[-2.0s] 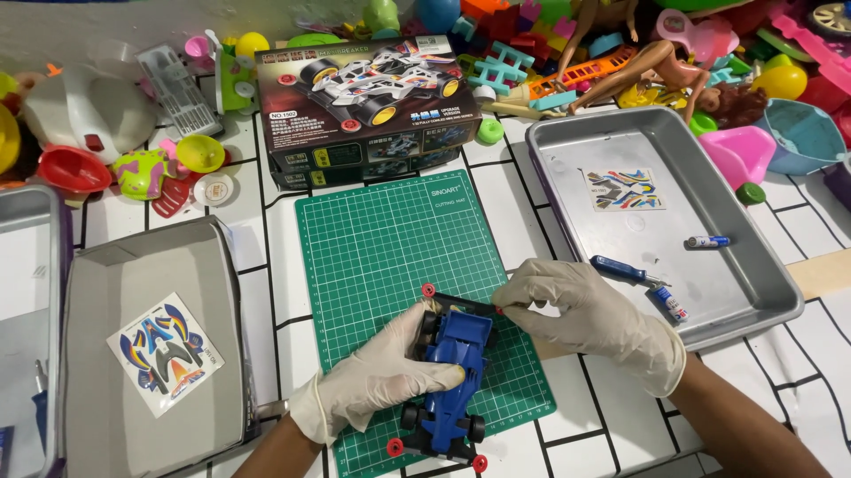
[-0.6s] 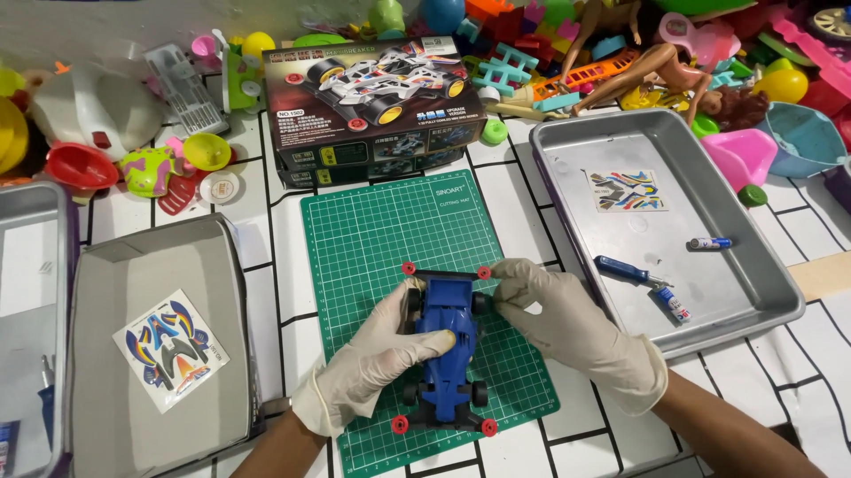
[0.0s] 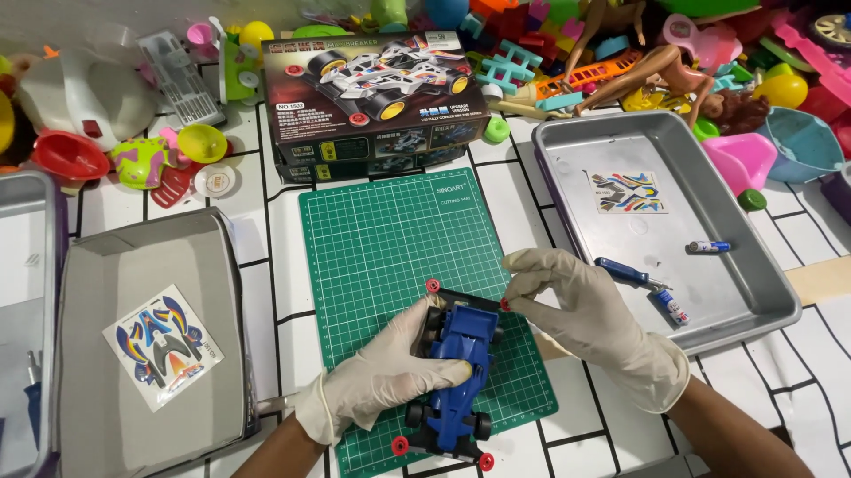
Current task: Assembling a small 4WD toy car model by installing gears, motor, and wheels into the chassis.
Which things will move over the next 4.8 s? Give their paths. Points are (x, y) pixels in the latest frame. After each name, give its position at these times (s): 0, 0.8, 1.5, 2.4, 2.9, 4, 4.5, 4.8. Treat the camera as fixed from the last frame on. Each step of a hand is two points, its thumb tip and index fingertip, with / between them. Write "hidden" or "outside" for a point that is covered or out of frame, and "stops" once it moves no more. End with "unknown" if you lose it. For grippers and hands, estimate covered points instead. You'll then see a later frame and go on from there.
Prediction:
blue toy 4WD car with red rollers: (457, 373) (455, 371) (455, 371) (455, 371) (456, 373) (424, 305) stops
left hand: (469, 360)/(476, 309) (465, 359)/(476, 307) (464, 360)/(476, 308) (463, 360)/(474, 310) (468, 362)/(476, 311) (425, 295)/(404, 260) stops
right hand: (512, 303)/(508, 266) (517, 306)/(549, 272) (511, 301)/(509, 290) (522, 298)/(506, 284) (523, 302)/(500, 295) (684, 250)/(659, 243) (589, 264)/(590, 248) (499, 336)/(503, 333)

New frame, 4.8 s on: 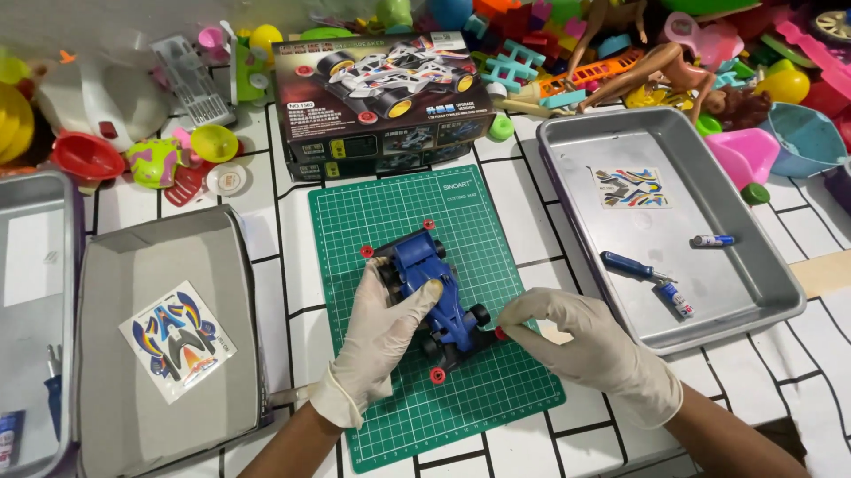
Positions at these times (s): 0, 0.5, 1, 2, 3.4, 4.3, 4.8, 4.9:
right hand: (507, 326)/(511, 323) (510, 327)/(522, 314) (508, 335)/(511, 334) (511, 338)/(503, 336) (510, 335)/(516, 345) (517, 333)/(510, 349) (519, 338)/(510, 328) (515, 339)/(509, 334)

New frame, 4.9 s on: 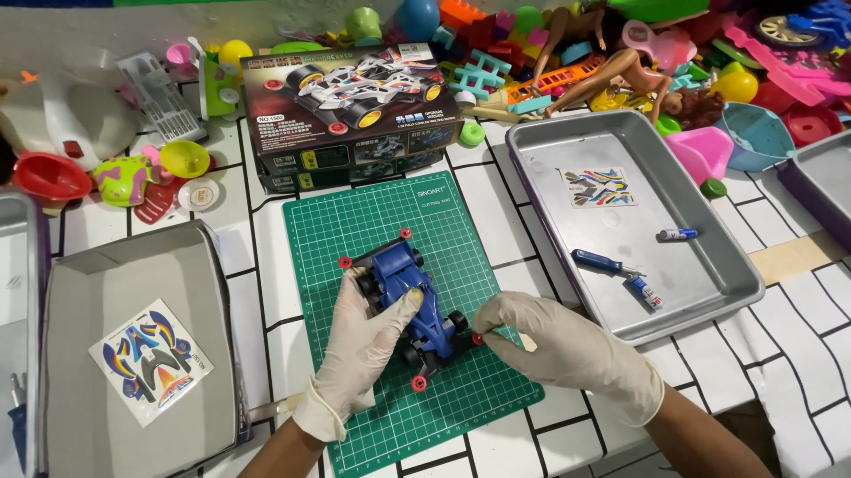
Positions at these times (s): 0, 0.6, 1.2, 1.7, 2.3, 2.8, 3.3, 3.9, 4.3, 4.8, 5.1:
blue toy 4WD car with red rollers: (411, 305) (412, 305) (410, 306) (412, 308) (446, 355) (442, 382) (446, 384) stops
left hand: (417, 294)/(391, 265) (419, 295)/(391, 267) (416, 295)/(391, 267) (419, 296)/(385, 262) (457, 348)/(462, 313) (447, 376)/(468, 359) (454, 379)/(427, 353) (457, 381)/(439, 359) (460, 382)/(428, 364) (466, 384)/(403, 359) (465, 386)/(410, 361)
right hand: (492, 338)/(485, 333) (484, 342)/(475, 334) (488, 343)/(481, 343) (494, 327)/(488, 320) (567, 162)/(558, 161) (487, 286)/(488, 270) (483, 305)/(477, 292) (481, 306)/(468, 298) (478, 307)/(471, 298) stops

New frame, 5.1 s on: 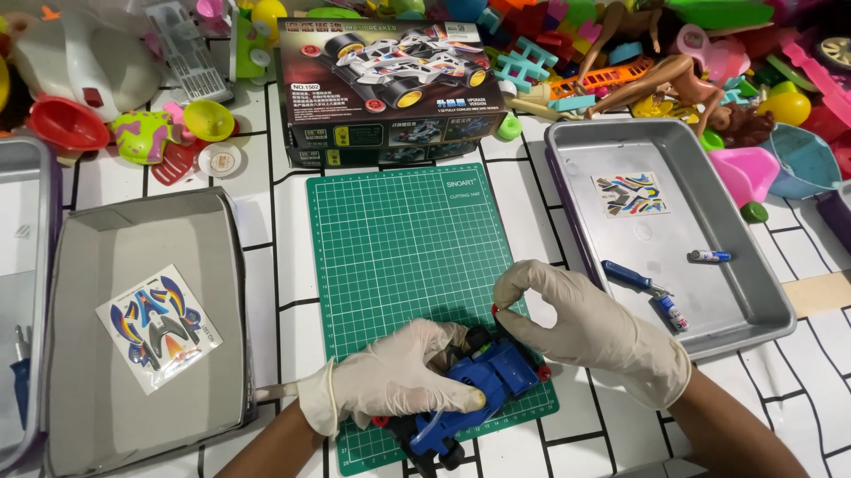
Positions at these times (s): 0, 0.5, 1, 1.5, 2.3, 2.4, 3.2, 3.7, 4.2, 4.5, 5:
blue toy 4WD car with red rollers: (469, 393) (471, 394) (472, 393) (469, 393) (474, 394) (475, 397) (474, 371) (448, 307) (438, 282) stops
left hand: (488, 396)/(430, 362) (486, 396)/(446, 362) (493, 397)/(457, 381) (491, 396)/(444, 367) (501, 393)/(478, 380) (502, 398)/(457, 387) (488, 362)/(489, 324) (451, 309)/(426, 264) (451, 303)/(432, 268) (455, 307)/(443, 269) (453, 308)/(442, 279)
right hand: (504, 313)/(505, 302) (517, 313)/(508, 303) (514, 311)/(513, 319) (515, 313)/(509, 315) (508, 310)/(503, 313) (511, 313)/(503, 316) (587, 176)/(577, 168) (575, 152)/(569, 150) (524, 269)/(534, 260) (478, 352)/(496, 351) (479, 356)/(497, 362)

